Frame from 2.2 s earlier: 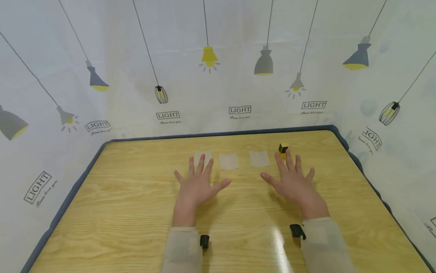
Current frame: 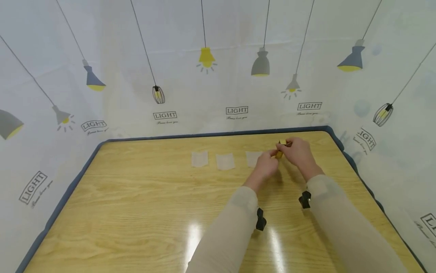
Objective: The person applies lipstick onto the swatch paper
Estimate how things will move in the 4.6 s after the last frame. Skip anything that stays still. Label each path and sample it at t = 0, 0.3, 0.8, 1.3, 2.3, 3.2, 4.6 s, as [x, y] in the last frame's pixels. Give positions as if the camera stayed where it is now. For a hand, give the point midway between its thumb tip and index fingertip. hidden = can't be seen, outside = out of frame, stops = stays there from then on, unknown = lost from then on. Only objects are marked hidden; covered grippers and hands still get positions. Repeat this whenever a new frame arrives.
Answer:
gold lipstick tube: [279, 154] [277, 149] [266, 139] [236, 142] hidden [243, 176] [244, 180]
black lipstick cap with gold trim: [281, 144] [279, 139] [271, 127] [248, 137] [230, 172] [228, 174] [229, 179]
left hand: [274, 154] [272, 148] [264, 138] [240, 141] [229, 168] [233, 172] [233, 177]
right hand: [279, 143] [277, 137] [266, 126] [250, 135] [235, 168] [236, 174] [236, 179]

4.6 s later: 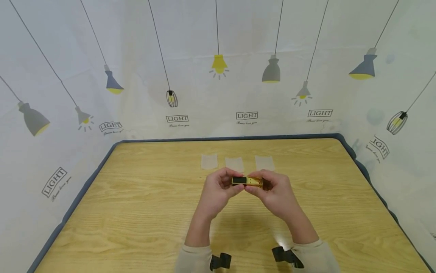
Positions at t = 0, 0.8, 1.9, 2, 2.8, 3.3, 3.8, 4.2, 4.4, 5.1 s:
gold lipstick tube: [254, 182] [253, 185] [255, 175] [255, 175] [257, 174] [257, 173] [260, 171] [268, 167] [269, 167] [265, 168]
black lipstick cap with gold trim: [239, 180] [235, 186] [230, 175] [229, 175] [213, 168] [186, 172] [176, 171] stops
left hand: [243, 180] [239, 184] [234, 172] [232, 172] [214, 166] [196, 168] [184, 170] [185, 167] [186, 166] [206, 153]
right hand: [245, 182] [244, 184] [253, 172] [253, 172] [255, 172] [255, 170] [258, 168] [266, 164] [268, 165] [263, 168]

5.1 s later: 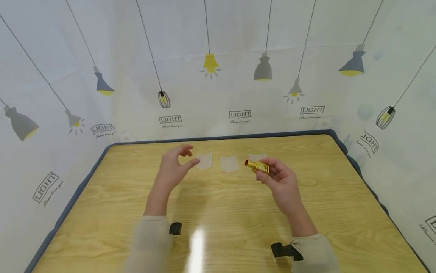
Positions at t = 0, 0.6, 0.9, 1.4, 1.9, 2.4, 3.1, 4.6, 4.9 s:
gold lipstick tube: [258, 166] [243, 173] [238, 179] [239, 181] [239, 181] [239, 181] [239, 180] [282, 139] [273, 139]
left hand: [199, 153] [236, 169] [239, 170] [238, 173] [238, 172] [235, 172] [236, 171] [257, 172] [263, 175]
right hand: [256, 166] [242, 174] [236, 179] [239, 179] [239, 179] [239, 182] [240, 181] [281, 139] [272, 137]

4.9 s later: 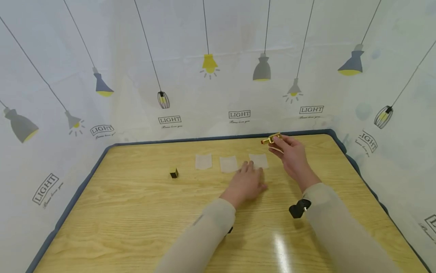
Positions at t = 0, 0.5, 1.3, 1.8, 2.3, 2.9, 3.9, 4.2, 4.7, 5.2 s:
gold lipstick tube: [272, 139] [263, 150] [258, 157] [256, 159] [261, 155] [266, 151] [262, 154] [261, 154] [252, 147] [239, 151]
right hand: [271, 137] [261, 146] [256, 152] [254, 154] [260, 149] [266, 147] [260, 149] [260, 149] [252, 142] [239, 146]

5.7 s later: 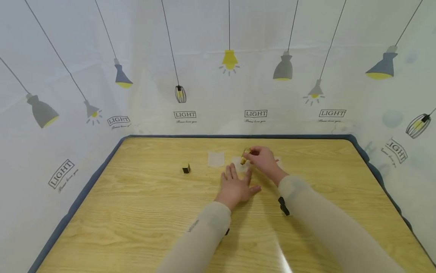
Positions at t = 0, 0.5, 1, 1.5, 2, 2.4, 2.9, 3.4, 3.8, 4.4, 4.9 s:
gold lipstick tube: [245, 156] [242, 160] [242, 159] [252, 152] [242, 160] [247, 156] [254, 150] [250, 147] [239, 147] [230, 148] [226, 149]
left hand: [255, 175] [254, 175] [254, 174] [254, 174] [254, 175] [254, 175] [254, 175] [252, 171] [234, 166] [228, 168] [228, 169]
right hand: [244, 153] [241, 157] [240, 155] [251, 148] [241, 156] [245, 153] [252, 147] [250, 143] [238, 144] [230, 144] [225, 146]

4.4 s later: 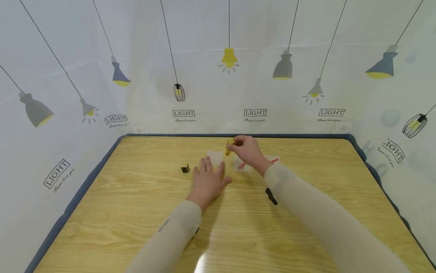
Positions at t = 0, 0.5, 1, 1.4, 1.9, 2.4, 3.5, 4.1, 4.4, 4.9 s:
gold lipstick tube: [230, 147] [225, 148] [222, 153] [218, 157] [215, 158] [217, 156] [215, 158] [219, 152] [224, 149] [235, 138]
right hand: [229, 143] [224, 145] [221, 150] [216, 154] [215, 154] [217, 152] [215, 154] [220, 148] [225, 145] [238, 133]

